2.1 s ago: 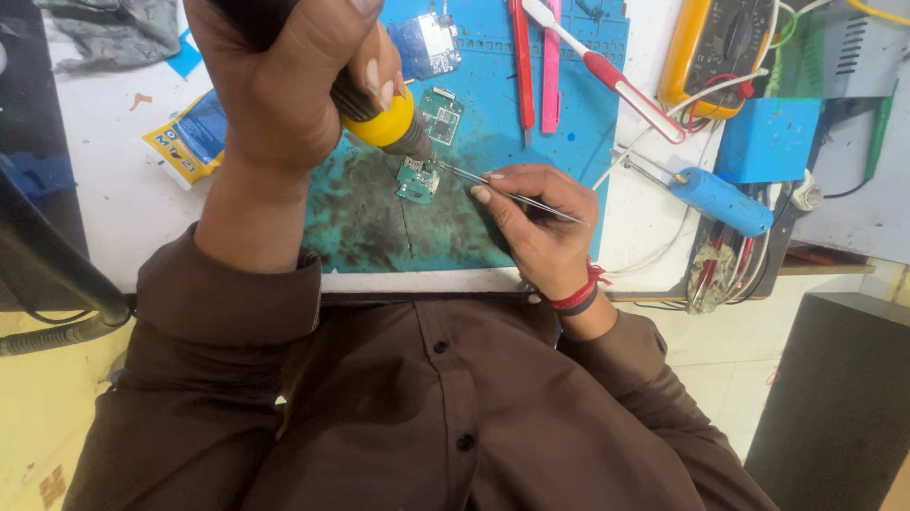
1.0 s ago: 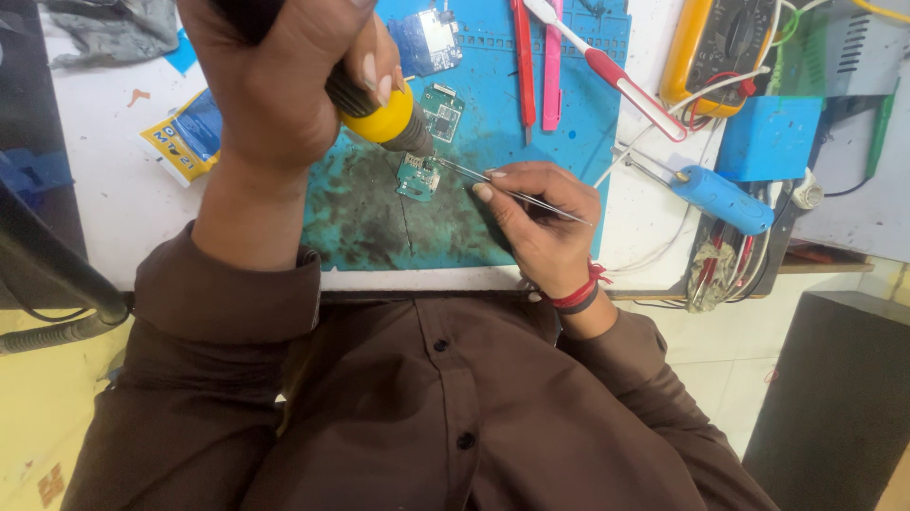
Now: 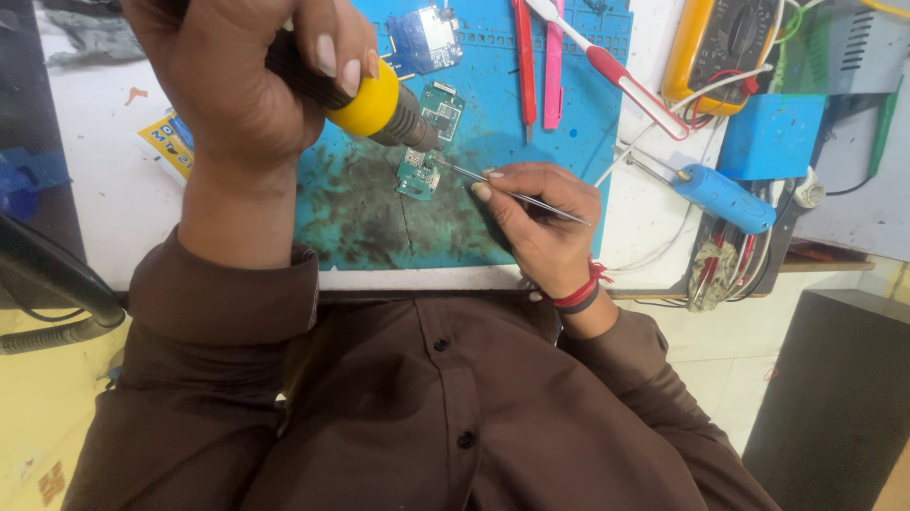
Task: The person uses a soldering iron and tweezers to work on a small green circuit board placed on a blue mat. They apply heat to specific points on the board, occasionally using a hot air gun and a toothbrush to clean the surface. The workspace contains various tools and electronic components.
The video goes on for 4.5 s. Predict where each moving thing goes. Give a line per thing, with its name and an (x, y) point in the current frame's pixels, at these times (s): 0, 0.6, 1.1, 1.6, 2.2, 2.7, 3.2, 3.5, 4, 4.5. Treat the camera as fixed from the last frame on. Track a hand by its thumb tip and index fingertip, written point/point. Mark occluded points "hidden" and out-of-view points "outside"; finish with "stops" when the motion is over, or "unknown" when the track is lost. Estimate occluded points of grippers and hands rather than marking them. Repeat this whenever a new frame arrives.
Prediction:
black and yellow hot air gun: (350, 89) (347, 93) outside hidden hidden hidden hidden hidden hidden hidden
metal tweezers: (518, 194) (517, 196) (546, 195) (554, 199) (550, 210) (486, 307) (168, 392) (184, 483) (201, 337) (329, 168)
gray soldering iron: hidden hidden hidden hidden hidden hidden outside (184, 7) (621, 150) (530, 246)
left hand: outside/(295, 46) outside/(281, 51) outside outside (36, 310)/(105, 300) (420, 312)/(443, 263) (234, 346)/(195, 333) (231, 420)/(189, 424) (257, 319)/(219, 326) (384, 164)/(365, 158)
right hand: (483, 191)/(495, 179) (485, 191)/(496, 179) (516, 188)/(530, 173) (515, 195)/(526, 179) (513, 203)/(523, 186) (445, 304)/(454, 291) (50, 29)/outside unknown

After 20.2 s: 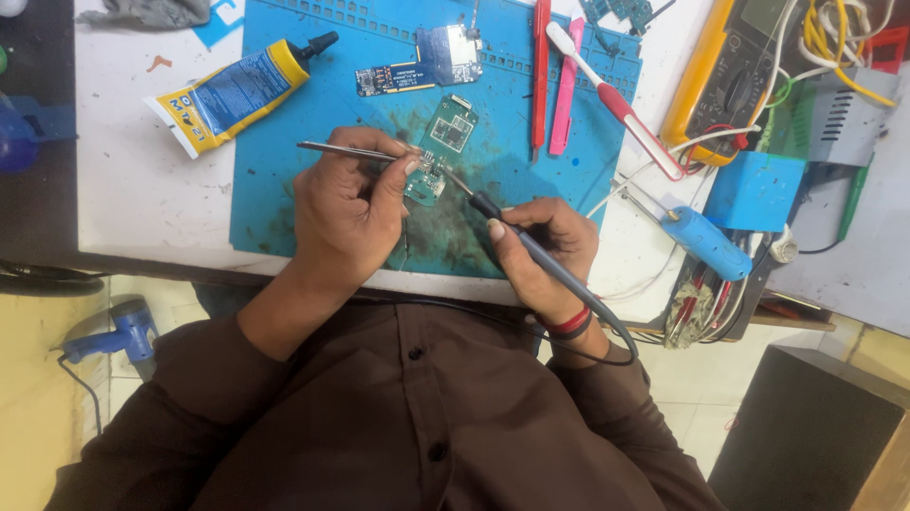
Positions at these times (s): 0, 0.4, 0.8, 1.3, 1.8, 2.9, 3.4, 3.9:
gray soldering iron: (525, 240) (524, 239) (542, 249) (555, 252) (530, 241) stops
right hand: (498, 225)/(509, 220) (498, 224)/(508, 220) (517, 229)/(527, 227) (532, 231)/(544, 228) (502, 222)/(515, 219) stops

